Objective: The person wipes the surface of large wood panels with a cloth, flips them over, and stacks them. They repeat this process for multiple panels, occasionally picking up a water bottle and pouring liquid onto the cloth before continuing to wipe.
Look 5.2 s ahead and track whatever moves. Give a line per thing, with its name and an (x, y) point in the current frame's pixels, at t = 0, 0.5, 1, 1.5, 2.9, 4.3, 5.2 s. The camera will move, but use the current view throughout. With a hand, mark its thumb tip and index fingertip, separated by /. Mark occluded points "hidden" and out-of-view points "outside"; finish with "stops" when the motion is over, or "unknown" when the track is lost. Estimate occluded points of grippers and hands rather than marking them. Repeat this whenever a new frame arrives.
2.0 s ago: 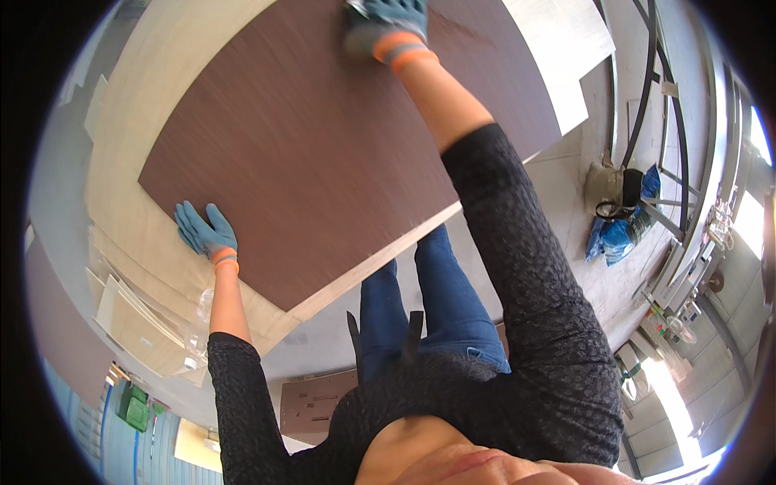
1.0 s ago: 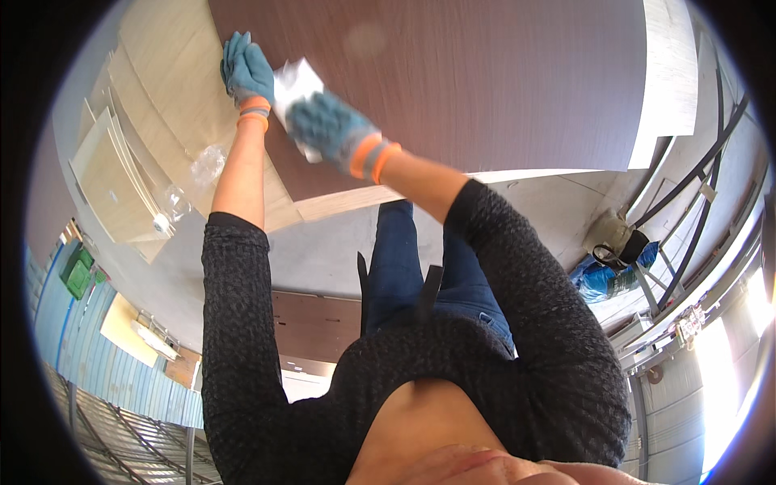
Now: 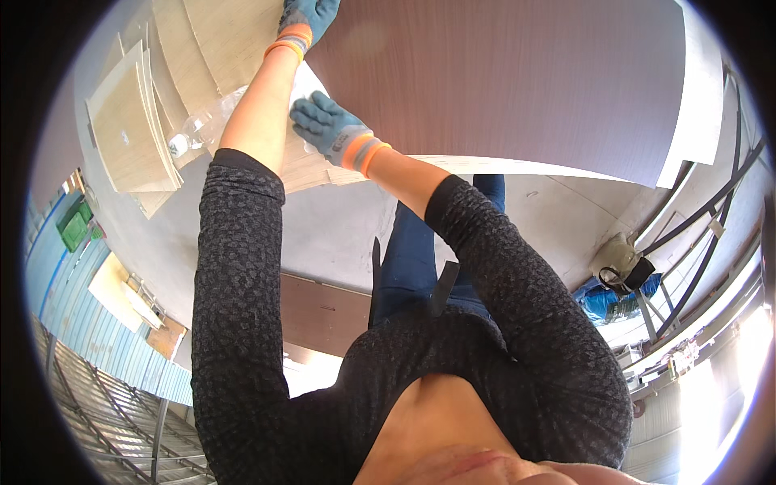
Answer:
white wiping cloth: (306, 97) (429, 103) outside (666, 74) hidden hidden hidden
large brown-faced plywood panel with green sticker: (491, 73) (491, 73) (491, 73) (483, 39) (219, 118) (324, 347) (335, 332)
left hand: outside (307, 117)/(296, 117) (352, 161)/(323, 161) (334, 156)/(326, 156) (289, 356)/(297, 342) (395, 381)/(389, 373) (385, 384)/(380, 378)
right hand: (318, 142)/(299, 125) (450, 118)/(438, 106) outside (691, 91)/(686, 89) unknown

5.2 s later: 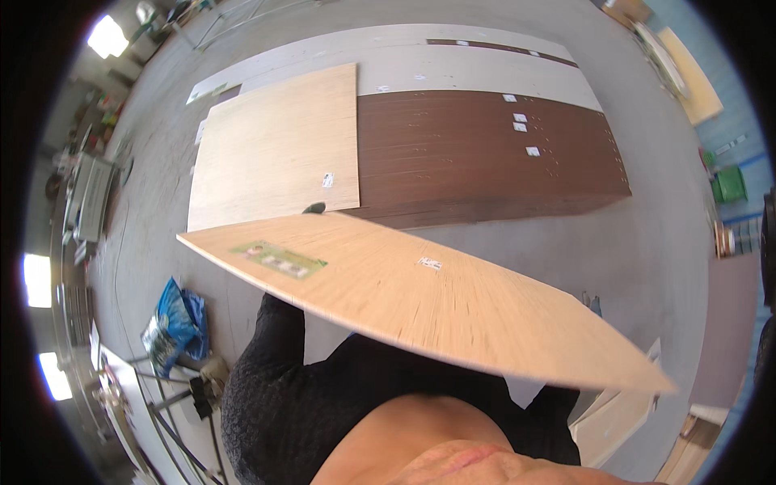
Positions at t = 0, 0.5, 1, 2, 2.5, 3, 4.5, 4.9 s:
large brown-faced plywood panel with green sticker: (430, 291) (410, 282) (307, 311) (144, 250) (121, 192) (137, 140) (171, 134) (170, 133)
left hand: (299, 221)/(315, 217) (263, 292)/(275, 282) (207, 350)/(215, 339) (122, 305)/(128, 298) (95, 231)/(100, 227) (105, 171)/(110, 168) (154, 129)/(154, 134) (152, 130)/(150, 136)
right hand: (594, 310)/(579, 309) (592, 229)/(580, 233) (452, 166)/(451, 174) (144, 140)/(155, 138) (134, 139)/(140, 135) (155, 111)/(161, 104) (189, 150)/(189, 160) (186, 147)/(191, 157)

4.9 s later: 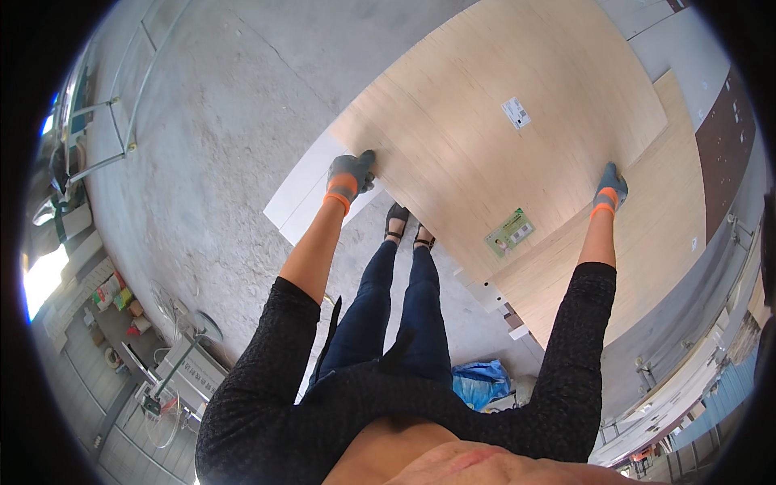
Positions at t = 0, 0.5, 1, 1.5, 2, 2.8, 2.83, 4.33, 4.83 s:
large brown-faced plywood panel with green sticker: (500, 136) (485, 144) (465, 158) (468, 154) (467, 151) (518, 106) stops
left hand: (376, 152)/(370, 168) (365, 122)/(337, 106) (365, 115)/(337, 100) (365, 107)/(341, 101) (377, 103)/(346, 87) (402, 61)/(385, 52) (407, 59)/(391, 53) (396, 233)/(401, 205) (443, 303)/(441, 278)
right hand: (613, 161)/(609, 171) (591, 178)/(611, 184) (457, 267)/(494, 234) (431, 236)/(453, 203) (440, 229)/(462, 198) (445, 229)/(467, 195) (445, 229)/(467, 195) (425, 291)/(442, 278) (452, 367)/(447, 365)

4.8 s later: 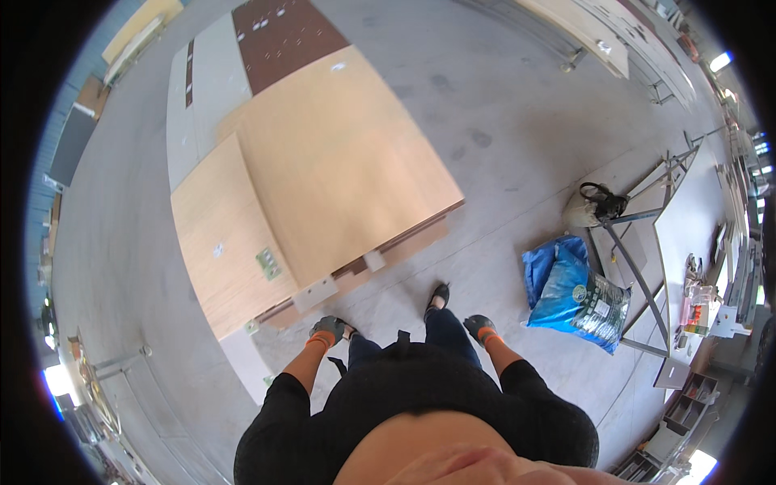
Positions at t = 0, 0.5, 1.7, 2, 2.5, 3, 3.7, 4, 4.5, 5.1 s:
left hand: (346, 328)/(335, 323) (423, 257)/(413, 259) (436, 81)/(438, 88) (436, 35)/(428, 40) outside outside outside outside outside outside
right hand: (460, 321)/(465, 324) (513, 251)/(513, 246) (528, 44)/(527, 48) (510, 45)/(514, 52) (508, 29)/(510, 34) outside outside outside outside outside

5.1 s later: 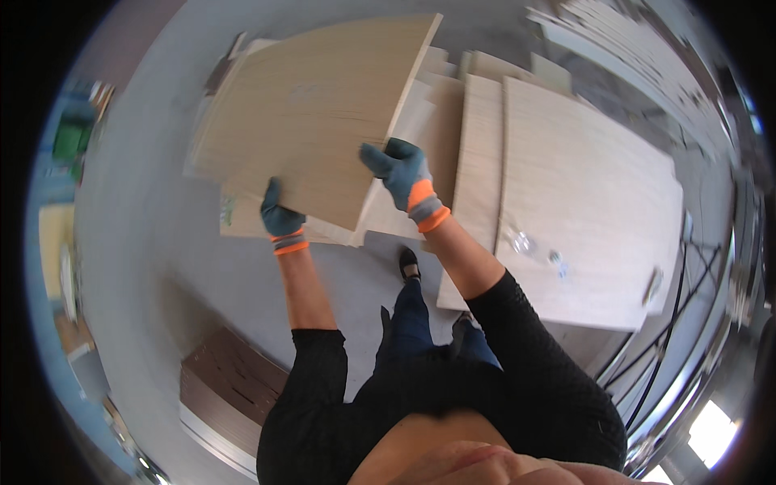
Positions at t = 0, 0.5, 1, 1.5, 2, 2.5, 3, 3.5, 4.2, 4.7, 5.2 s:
white wiping cloth: (654, 287) (654, 287) (654, 287) (654, 287) (654, 287) (654, 287) (654, 287) (654, 287) (655, 290) (599, 250) (569, 244)
smaller brown-faced plywood panel: (315, 115) (640, 381) outside outside outside (498, 481) (675, 438) (711, 347) (659, 277) (625, 257) (599, 251)
left hand: (269, 182)/(278, 170) (406, 276)/(403, 238) (398, 371)/(401, 349) (330, 370)/(325, 361) (308, 411)/(328, 389) (324, 429)/(325, 411) (587, 346)/(592, 323) (615, 277)/(617, 260) (591, 310)/(587, 307) (581, 313)/(578, 312) (588, 318)/(586, 316)
right hand: (361, 150)/(364, 156) (556, 290)/(549, 273) (555, 390)/(550, 391) (410, 435)/(390, 418) (426, 466)/(400, 462) (564, 403)/(549, 411) (655, 322)/(665, 313) (639, 322)/(645, 316) (656, 292)/(659, 289) (591, 266)/(591, 252) (568, 254)/(561, 249)

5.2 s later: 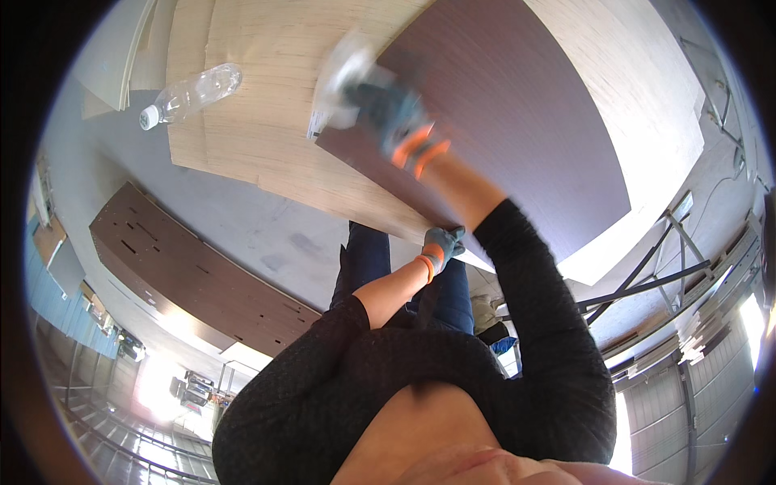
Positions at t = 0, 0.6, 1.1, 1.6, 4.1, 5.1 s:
white wiping cloth: (342, 80) (415, 51) (457, 167) (385, 158) (430, 197) (633, 214)
smaller brown-faced plywood panel: (491, 127) (493, 144) (473, 145) (477, 155) (476, 164) (529, 200)
left hand: (461, 233)/(462, 228) (458, 229)/(458, 229) (440, 221)/(444, 220) (415, 204)/(448, 214) (405, 203)/(442, 211) (467, 257)/(469, 240)
right hand: (367, 102)/(357, 93) (445, 85)/(435, 66) (462, 204)/(460, 185) (400, 181)/(390, 163) (427, 228)/(419, 212) (621, 217)/(629, 205)

